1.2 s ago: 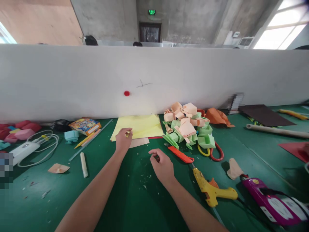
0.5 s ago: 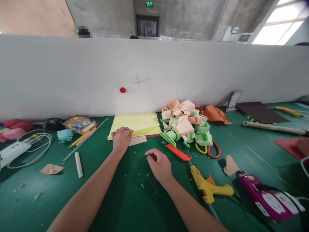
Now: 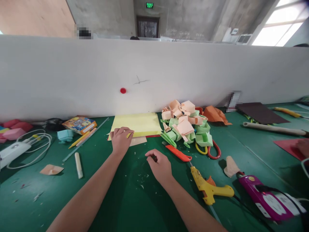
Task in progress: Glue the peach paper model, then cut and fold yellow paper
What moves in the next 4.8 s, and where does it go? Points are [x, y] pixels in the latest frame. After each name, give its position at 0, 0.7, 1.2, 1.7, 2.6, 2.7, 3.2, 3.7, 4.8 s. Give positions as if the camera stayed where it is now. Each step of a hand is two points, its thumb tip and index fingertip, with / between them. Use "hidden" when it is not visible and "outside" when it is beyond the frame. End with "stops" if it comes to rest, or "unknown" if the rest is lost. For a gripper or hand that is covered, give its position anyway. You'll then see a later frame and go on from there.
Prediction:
yellow paper sheet: [135, 125] [133, 127] [113, 181] [132, 198] [128, 192] [128, 195] [130, 194] [132, 197] [140, 185]
yellow hot glue gun: [208, 188] [208, 188] [208, 188] [208, 188] [221, 200] [221, 199] [217, 195] [221, 191] [225, 204]
left hand: [131, 132]/[133, 132] [129, 135]/[130, 135] [128, 194]/[136, 190] [148, 228]/[159, 226] [125, 211]/[127, 207] [116, 199]/[116, 196] [90, 183]/[87, 179] [93, 185]/[96, 176] [135, 205]/[143, 199]
right hand: [150, 158]/[146, 157] [150, 159]/[146, 159] [156, 157]/[162, 141] unknown

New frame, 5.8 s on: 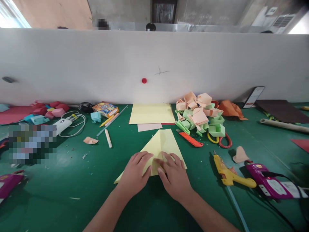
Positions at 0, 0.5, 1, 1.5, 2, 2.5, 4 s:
yellow paper sheet: [158, 150] [158, 154] [158, 154] [158, 154] [158, 154] [157, 156] [156, 156]
left hand: [149, 165]/[153, 156] [140, 165]/[147, 156] [140, 166]/[147, 157] [138, 167]/[147, 158] [138, 166]/[147, 158] [128, 173]/[134, 163] [108, 186]/[123, 180]
right hand: [161, 169]/[157, 160] [163, 171]/[157, 160] [164, 172]/[158, 161] [165, 171]/[158, 161] [165, 170]/[158, 161] [166, 170]/[158, 161] [168, 171]/[159, 162]

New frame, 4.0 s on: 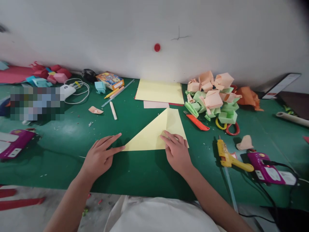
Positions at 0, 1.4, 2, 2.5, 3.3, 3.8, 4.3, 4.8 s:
left hand: [110, 152]/[124, 148] [119, 150]/[124, 149] [117, 152]/[124, 149] [116, 152]/[124, 148] [117, 151]/[124, 148] [110, 151]/[123, 149] [109, 154]/[121, 147] [107, 155]/[121, 150]

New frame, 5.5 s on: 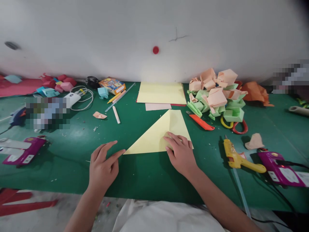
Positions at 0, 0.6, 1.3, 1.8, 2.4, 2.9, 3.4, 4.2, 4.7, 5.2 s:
left hand: [114, 156]/[125, 151] [117, 156]/[127, 152] [120, 157]/[127, 153] [119, 157]/[127, 153] [118, 157]/[127, 153] [122, 155]/[126, 152] [125, 155]/[128, 150] [153, 156]/[152, 142] stops
right hand: [169, 147]/[164, 139] [169, 147]/[164, 139] [146, 154]/[136, 145] [135, 158]/[128, 148] [164, 119]/[160, 117] [165, 131]/[162, 120] [171, 147]/[161, 143] [169, 147]/[160, 143] [167, 145]/[159, 141] [150, 135]/[145, 131]

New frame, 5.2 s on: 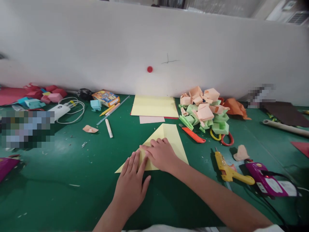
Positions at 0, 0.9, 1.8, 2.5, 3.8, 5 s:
left hand: [149, 175]/[148, 156] [147, 175]/[148, 156] [136, 166]/[138, 169] [135, 166]/[136, 165] [136, 162]/[138, 161] [126, 159]/[126, 160]
right hand: [146, 150]/[141, 146] [163, 130]/[158, 127] [164, 131]/[162, 125] stops

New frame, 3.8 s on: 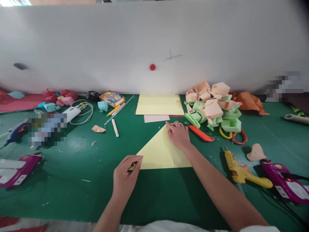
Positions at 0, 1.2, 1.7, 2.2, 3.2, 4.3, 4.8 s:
orange utility knife: [201, 133] [201, 133] [201, 133] [201, 133] [201, 133] [195, 130] [192, 130]
left hand: [140, 160]/[142, 159] [130, 157]/[130, 158] unknown
right hand: [170, 129]/[167, 123] [170, 129]/[167, 123] [169, 129]/[167, 123] [169, 129]/[166, 122] [166, 130]/[164, 123] [197, 135]/[199, 126] [196, 127]/[192, 126]

